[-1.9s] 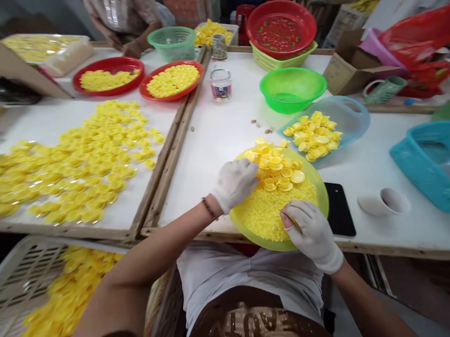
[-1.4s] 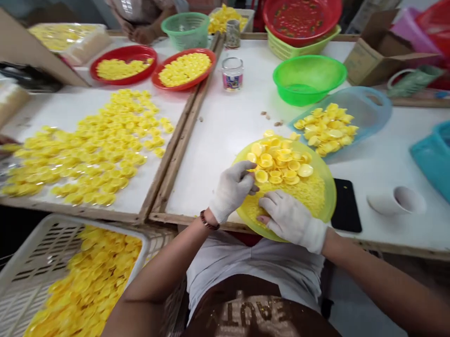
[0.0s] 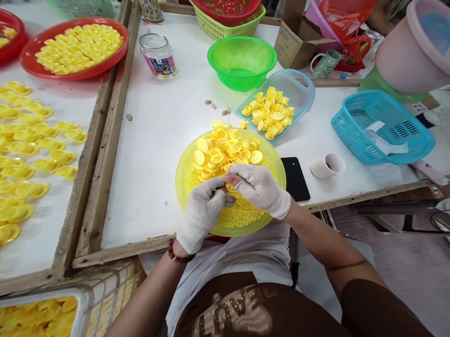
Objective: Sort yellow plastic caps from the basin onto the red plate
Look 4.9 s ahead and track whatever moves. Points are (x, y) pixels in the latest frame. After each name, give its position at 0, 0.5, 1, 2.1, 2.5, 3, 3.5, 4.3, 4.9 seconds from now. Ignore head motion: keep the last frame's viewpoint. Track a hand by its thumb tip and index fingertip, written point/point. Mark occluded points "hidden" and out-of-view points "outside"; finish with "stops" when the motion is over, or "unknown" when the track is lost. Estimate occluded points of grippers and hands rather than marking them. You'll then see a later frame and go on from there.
yellow plastic cap: (231, 186) (233, 187) (234, 188) outside (1, 271) (1, 271) (1, 271) (1, 271) hidden
yellow plastic cap: hidden hidden hidden hidden hidden (212, 190) (227, 195) (180, 207) (4, 255)
left hand: (227, 191)/(232, 184) (236, 195)/(234, 187) (236, 195)/(233, 184) (27, 246)/(12, 255) (205, 160)/(214, 158) (206, 198)/(210, 188) (223, 202)/(220, 184) (190, 202)/(184, 192) (53, 223)/(36, 235)
right hand: (228, 177)/(234, 185) (236, 180)/(240, 185) (232, 174)/(236, 175) (229, 201)/(227, 197) (217, 218)/(225, 214) (214, 219)/(228, 217) (233, 153)/(231, 172) (233, 199)/(235, 195) (222, 210)/(223, 205)

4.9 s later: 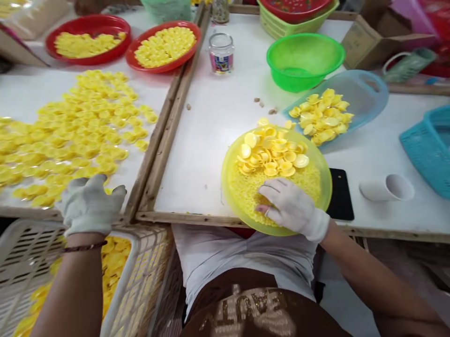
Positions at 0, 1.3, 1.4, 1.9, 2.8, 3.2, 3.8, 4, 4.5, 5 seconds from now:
yellow plastic cap: hidden (283, 188) (283, 188) (285, 190) (277, 186) (244, 192) (116, 181) (119, 181) (131, 182) (131, 182)
left hand: (135, 178)/(124, 183) (266, 187)/(273, 185) (267, 187)/(272, 183) (269, 188)/(273, 185) (272, 190)/(275, 177) (256, 189)/(257, 177) (125, 179)/(118, 182) (160, 164)/(158, 162) (260, 171)/(260, 174) (254, 192)/(259, 173)
right hand: (261, 203)/(261, 199) (315, 141)/(297, 163) (321, 139)/(303, 162) (316, 146)/(301, 165) (279, 185)/(279, 179) (284, 186)/(281, 185) (264, 197)/(261, 193) (252, 207)/(257, 201) (293, 163)/(288, 175) (285, 141)/(277, 160)

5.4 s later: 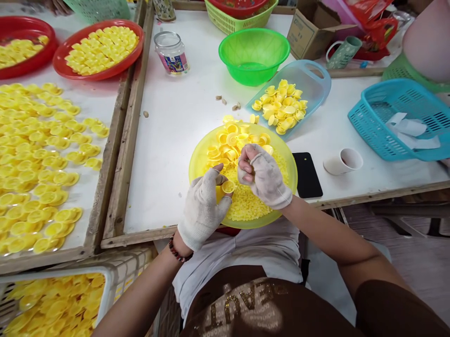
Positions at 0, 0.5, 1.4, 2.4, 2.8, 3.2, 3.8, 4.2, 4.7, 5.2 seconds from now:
yellow plastic cap: (229, 186) (230, 189) (71, 197) (68, 203) (68, 203) (68, 203) (68, 203) (68, 203) hidden hidden
yellow plastic cap: hidden hidden hidden hidden (229, 187) (228, 188) (232, 189) (233, 192) (164, 193) (71, 195)
handful of small yellow beads: hidden hidden hidden (258, 177) (252, 168) hidden hidden hidden hidden hidden
left hand: (227, 192)/(225, 168) (226, 193)/(227, 168) (97, 190)/(93, 183) (210, 155)/(211, 156) (227, 195)/(226, 182) (226, 195)/(222, 173) (230, 196)/(226, 174) (236, 198)/(233, 173) unknown
right hand: (245, 144)/(246, 162) (229, 174)/(238, 183) (238, 195)/(237, 190) (250, 154)/(249, 167) (245, 137)/(244, 157) (234, 141)/(233, 160) (246, 161)/(246, 171) (249, 149)/(250, 164) (239, 191)/(232, 186) (217, 213)/(226, 209)

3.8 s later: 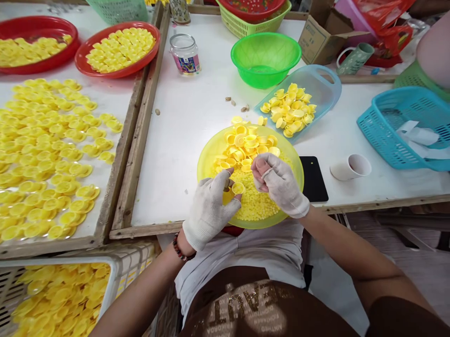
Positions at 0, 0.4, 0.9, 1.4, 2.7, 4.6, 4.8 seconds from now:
yellow plastic cap: (238, 188) (240, 191) (173, 188) (88, 185) (88, 185) hidden hidden
right hand: (256, 160)/(255, 171) (260, 149)/(259, 163) (246, 190)/(240, 185) (223, 211)/(232, 208) (255, 142)/(256, 160) (247, 165)/(240, 160) (258, 152)/(251, 159)

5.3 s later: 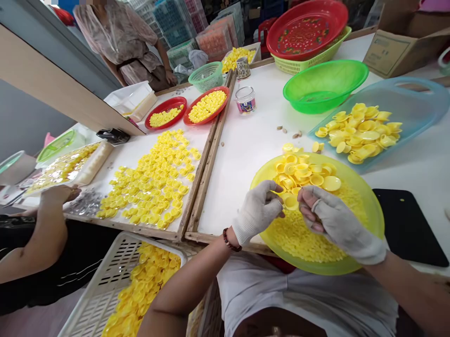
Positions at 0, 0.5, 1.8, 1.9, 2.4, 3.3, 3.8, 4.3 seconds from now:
yellow plastic cap: (290, 201) (293, 205) (296, 210) (296, 210) (290, 209) (181, 178) hidden hidden
left hand: (279, 203)/(281, 194) (298, 215)/(293, 200) (295, 216)/(294, 208) (294, 215)/(294, 208) (291, 214)/(292, 206) (186, 181)/(183, 175) (186, 181)/(184, 177) (245, 169)/(247, 166)
right hand: (302, 191)/(306, 204) (298, 193)/(306, 205) (300, 194)/(300, 200) (300, 195)/(297, 200) (297, 208)/(300, 203) (306, 211)/(302, 204) (306, 211)/(300, 204) (281, 231)/(282, 229)

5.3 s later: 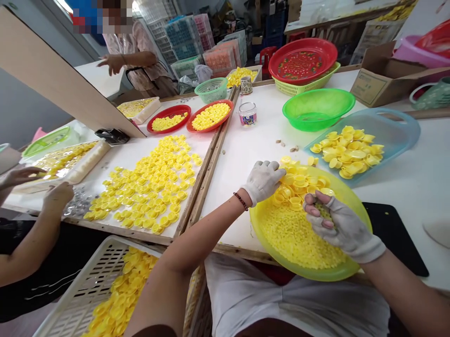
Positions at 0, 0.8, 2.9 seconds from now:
left hand: (279, 181)/(279, 175) (290, 227)/(285, 220) unknown
right hand: (314, 192)/(312, 202) (316, 183)/(312, 190) (294, 219)/(289, 214)

